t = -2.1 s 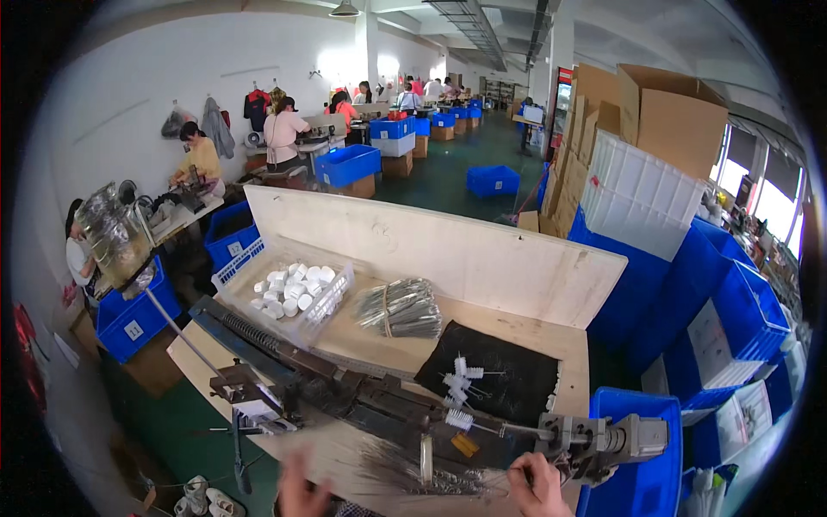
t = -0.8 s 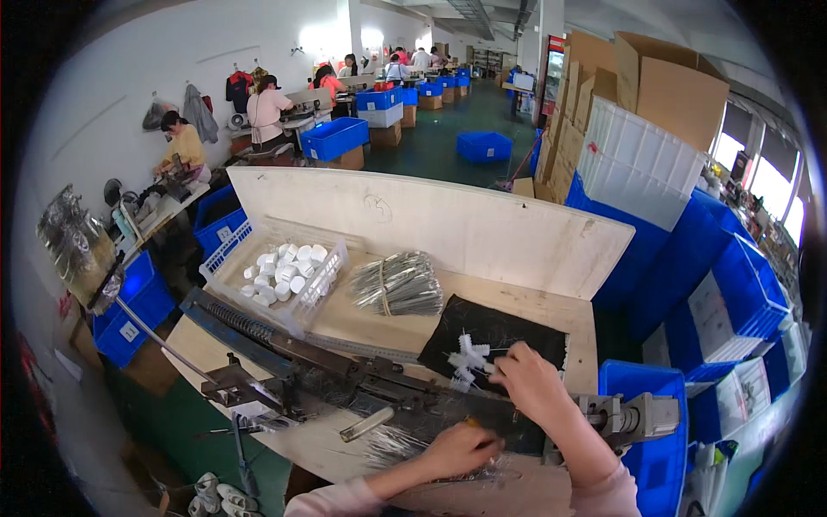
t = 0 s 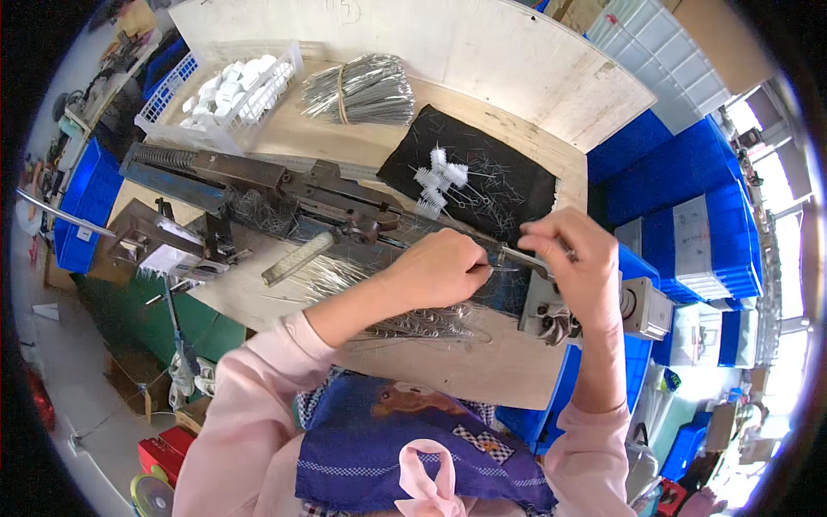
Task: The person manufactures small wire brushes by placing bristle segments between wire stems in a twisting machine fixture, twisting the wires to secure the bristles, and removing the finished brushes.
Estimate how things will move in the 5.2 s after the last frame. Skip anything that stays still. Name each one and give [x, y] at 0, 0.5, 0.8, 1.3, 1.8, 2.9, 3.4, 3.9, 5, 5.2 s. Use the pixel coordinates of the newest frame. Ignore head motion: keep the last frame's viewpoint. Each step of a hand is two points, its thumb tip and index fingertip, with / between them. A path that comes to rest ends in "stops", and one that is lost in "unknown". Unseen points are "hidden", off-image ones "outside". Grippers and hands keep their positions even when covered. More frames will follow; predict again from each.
yellow bristle holder block: [446, 270] [446, 270] [446, 270] [446, 270] [446, 270] [487, 334] [572, 285] [446, 235] [432, 221] [433, 214]
flat metal scraper plate: [563, 246] [490, 240] [567, 238] [452, 226] [430, 225] [506, 317] [599, 275] [478, 214] [443, 223] [433, 224]
silver clamp lever: [298, 258] [298, 258] [298, 258] [298, 258] [381, 278] [386, 288] stops
white brush bristles: hidden hidden hidden hidden hidden [244, 256] [466, 234] [440, 225] [430, 230] [429, 226]
folded wire stem: [501, 268] [453, 227] [501, 255] [411, 219] hidden [443, 230] [443, 230] hidden hidden hidden
left hand: [487, 273]/[468, 273] [428, 239]/[412, 241] [488, 263]/[468, 266] [395, 266]/[388, 263] [411, 297]/[395, 268] [246, 257]/[258, 265] [462, 238]/[471, 262] [434, 234]/[450, 254] [377, 216]/[447, 215] [376, 212]/[450, 213]
right hand: [529, 237]/[531, 231] [486, 237]/[484, 225] [528, 237]/[530, 229] [441, 225]/[438, 211] [428, 228]/[424, 219] [483, 319]/[494, 314] [576, 261]/[579, 265] [463, 227]/[453, 206] [472, 232]/[464, 224] [467, 243]/[449, 236]

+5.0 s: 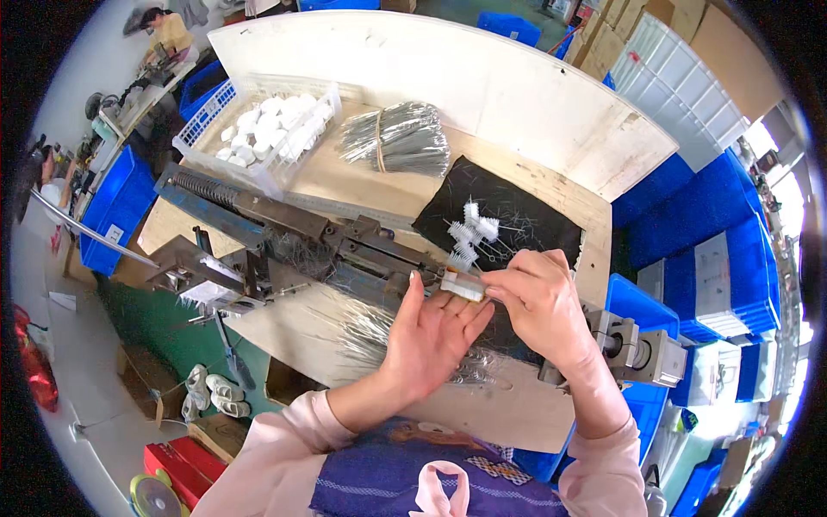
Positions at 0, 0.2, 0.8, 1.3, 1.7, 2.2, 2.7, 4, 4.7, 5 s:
yellow bristle holder block: [463, 279] [464, 273] [457, 277] [473, 304] [486, 320] stops
flat metal scraper plate: [473, 282] [464, 284] hidden hidden hidden hidden [522, 306] [488, 281] [469, 281] [484, 311]
silver clamp lever: [422, 344] [422, 344] [422, 344] [422, 344] [422, 344] [422, 344] [422, 344] hidden [418, 326] [414, 334]
blue cutter lever: [233, 358] [233, 358] [233, 358] [233, 358] [233, 358] [204, 328] [238, 360] stops
folded wire stem: hidden hidden hidden hidden hidden hidden hidden [452, 272] [471, 289] [478, 295]
left hand: [413, 272]/[477, 273] [412, 268]/[479, 272] [403, 271]/[463, 282] [453, 298]/[470, 298] [347, 389]/[346, 346] [263, 361]/[225, 339] [401, 356]/[409, 356] [425, 269]/[423, 257] [439, 336]/[418, 312] [219, 351]/[190, 344]
right hand: [500, 290]/[492, 283] [495, 302]/[479, 295] [491, 316]/[484, 280] [492, 389]/[493, 371] [466, 389]/[465, 386] [506, 371]/[509, 364] [528, 307]/[524, 297] [475, 288]/[469, 266] [466, 284]/[459, 273] [480, 372]/[470, 352]

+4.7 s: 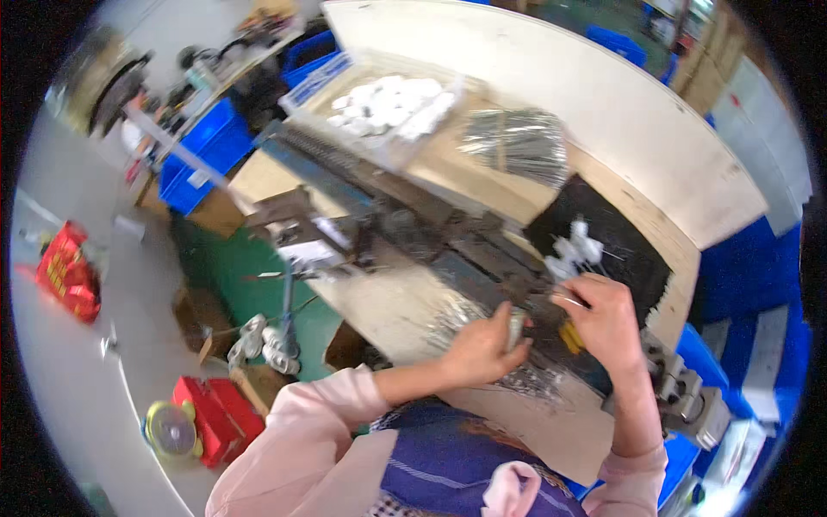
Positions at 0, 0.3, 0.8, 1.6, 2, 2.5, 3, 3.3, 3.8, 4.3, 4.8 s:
yellow bristle holder block: [570, 336] [570, 336] [560, 375] [649, 381] [558, 300] [576, 303] [562, 301] [563, 291] [560, 302] [569, 295] [558, 288]
flat metal scraper plate: [570, 297] [574, 329] [577, 371] [672, 377] [583, 289] [578, 294] [572, 299] [582, 301] [571, 293] [589, 282] hidden
white brush bristles: hidden hidden [386, 268] [584, 310] [570, 302] [572, 309] [562, 308] [564, 302] [565, 302] [567, 305] [571, 282]
left hand: [525, 343]/[511, 316] [301, 310]/[272, 296] [381, 272]/[398, 284] [582, 316]/[581, 338] [564, 307]/[572, 325] [554, 284]/[592, 296] [521, 289]/[572, 294] [525, 281]/[577, 292] [521, 276]/[575, 290] [515, 277]/[573, 292] [531, 258]/[571, 287]
right hand: [567, 299]/[563, 287] [551, 387]/[548, 366] [568, 364]/[580, 366] [660, 359]/[660, 364] [578, 306]/[577, 297] [595, 303]/[592, 276] [592, 311]/[589, 294] [599, 318]/[596, 304] [588, 305]/[585, 292] [603, 301]/[606, 289] [585, 327]/[592, 304]

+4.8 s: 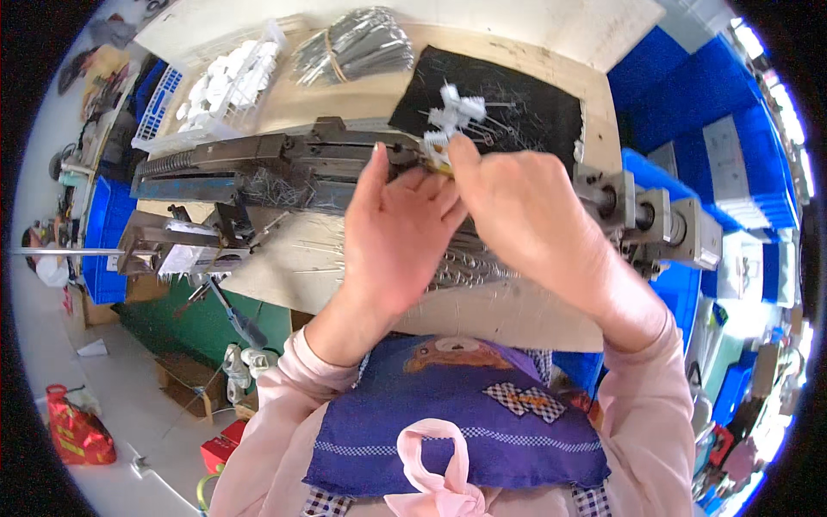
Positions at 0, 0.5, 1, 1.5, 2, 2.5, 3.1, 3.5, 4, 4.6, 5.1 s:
yellow bristle holder block: [439, 164] [465, 218] [465, 218] [465, 218] [465, 218] [465, 218] [465, 218] [465, 218] [462, 212] [497, 236] [476, 209]
flat metal scraper plate: hidden hidden hidden [546, 186] [510, 207] [486, 190] [456, 171] [452, 171] hidden hidden [502, 289]
silver clamp lever: [412, 241] [412, 241] [412, 241] [412, 241] [412, 241] [412, 241] [312, 230] [413, 231] [403, 241] stops
blue cutter lever: [238, 321] [238, 321] [215, 321] [214, 343] [214, 343] [214, 343] [214, 343] [214, 343] [222, 311] [238, 323] [238, 323]
white brush bristles: [437, 147] [468, 176] [468, 176] [468, 176] [470, 179] hidden hidden hidden hidden hidden hidden
white brush bristles: hidden hidden hidden hidden hidden hidden hidden hidden hidden [288, 231] [489, 178]
folded wire stem: hidden hidden hidden hidden hidden [501, 187] [422, 160] [441, 167] [465, 176] stops
left hand: [378, 146]/[444, 153] [444, 305]/[462, 264] [240, 336]/[197, 338] [409, 259]/[420, 265] [302, 287]/[330, 286] [479, 216]/[464, 212] [308, 195]/[336, 232] [456, 240]/[436, 219] [247, 326]/[228, 326] [283, 232]/[303, 236] [484, 182]/[496, 207]
right hand: [489, 189]/[481, 161] [466, 296]/[456, 284] [574, 272]/[578, 271] [549, 198]/[537, 172] [528, 207]/[511, 190] [525, 198]/[529, 179] [453, 179]/[447, 165] [455, 176]/[444, 165] [474, 217]/[475, 198] [503, 227]/[511, 223] [508, 293]/[513, 275]

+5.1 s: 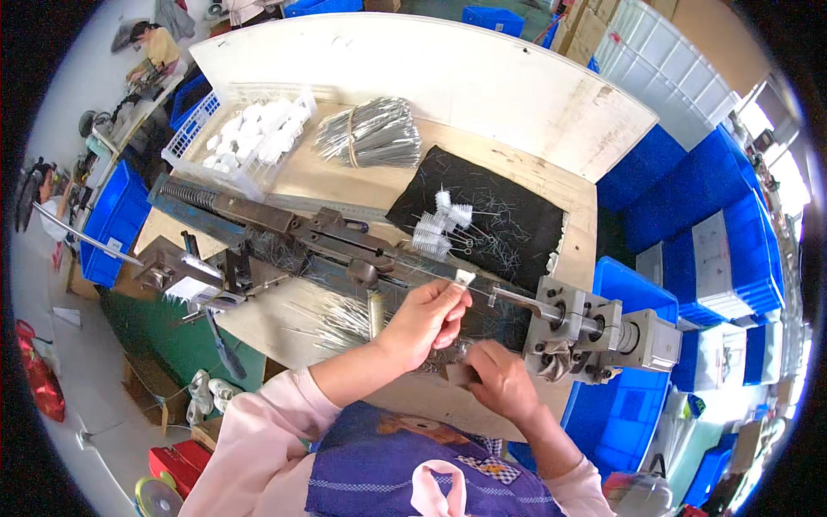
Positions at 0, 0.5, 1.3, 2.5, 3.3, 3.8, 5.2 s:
yellow bristle holder block: [449, 302] [429, 270] [445, 269] [427, 268] [418, 266] [421, 262] [434, 311]
flat metal scraper plate: [461, 375] [458, 347] [450, 282] [446, 268] [433, 250] [444, 402] hidden
blue cutter lever: [224, 350] [224, 350] [224, 350] [224, 350] [224, 350] hidden [195, 335]
white brush bristles: [464, 278] [443, 269] [440, 280] [428, 275] [420, 274] [440, 272] [440, 272]
left hand: [458, 281]/[465, 304] [442, 275]/[455, 295] [398, 263]/[476, 264] [372, 261]/[439, 259] [363, 261]/[425, 265] [386, 243]/[412, 241] [205, 366]/[181, 352]
right hand: [466, 379]/[473, 364] [468, 258]/[462, 254] [473, 290]/[469, 246] [470, 275]/[467, 266] [453, 295]/[450, 265] [440, 438]/[444, 403] [452, 358]/[461, 350]

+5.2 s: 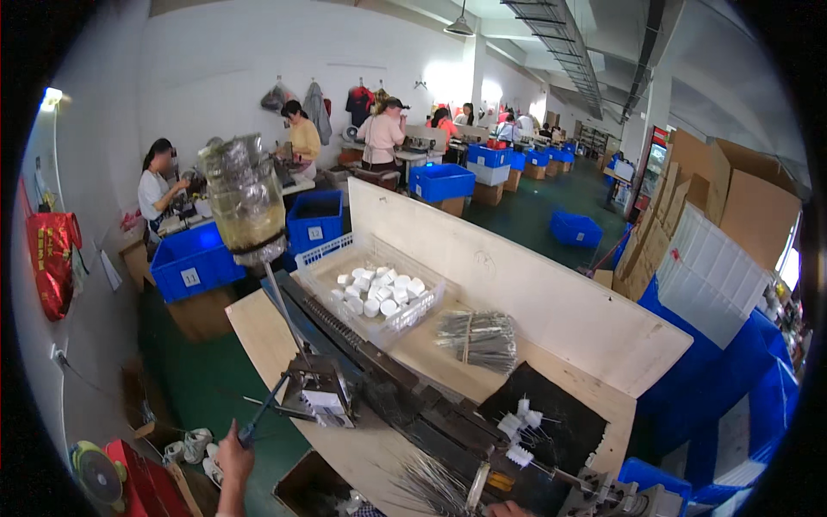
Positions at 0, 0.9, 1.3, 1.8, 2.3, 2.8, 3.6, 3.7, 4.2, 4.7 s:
yellow bristle holder block: [500, 481] [500, 481] [500, 481] [500, 481] [500, 481] [500, 481] [502, 476] [507, 484] outside [514, 460]
flat metal scraper plate: hidden outside [561, 482] [522, 493] [550, 476] [496, 448] [540, 495] [546, 500] outside [524, 451]
silver clamp lever: [478, 486] [478, 486] [478, 486] [420, 447] [463, 477] stops
blue cutter lever: [255, 420] [307, 454] stops
white brush bristles: hidden hidden hidden hidden hidden hidden [366, 423] [368, 425] [528, 466] [510, 453]
folded wire stem: hidden hidden hidden [406, 434] [539, 471] [531, 466] [517, 454] [517, 454] [517, 454] hidden
left hand: [248, 447]/[232, 423] outside/[526, 513] [443, 498]/[442, 495] [386, 439]/[408, 440] [521, 480]/[515, 480] [442, 471]/[453, 501] [360, 422]/[372, 438] [366, 426]/[375, 437] [524, 468]/[524, 483] [506, 458]/[511, 471]
right hand: outside outside [562, 487]/[560, 475] [539, 490]/[532, 480] [549, 476]/[554, 469] [498, 453]/[500, 445] [512, 478]/[520, 469] [519, 480]/[527, 478] outside [523, 456]/[518, 449]

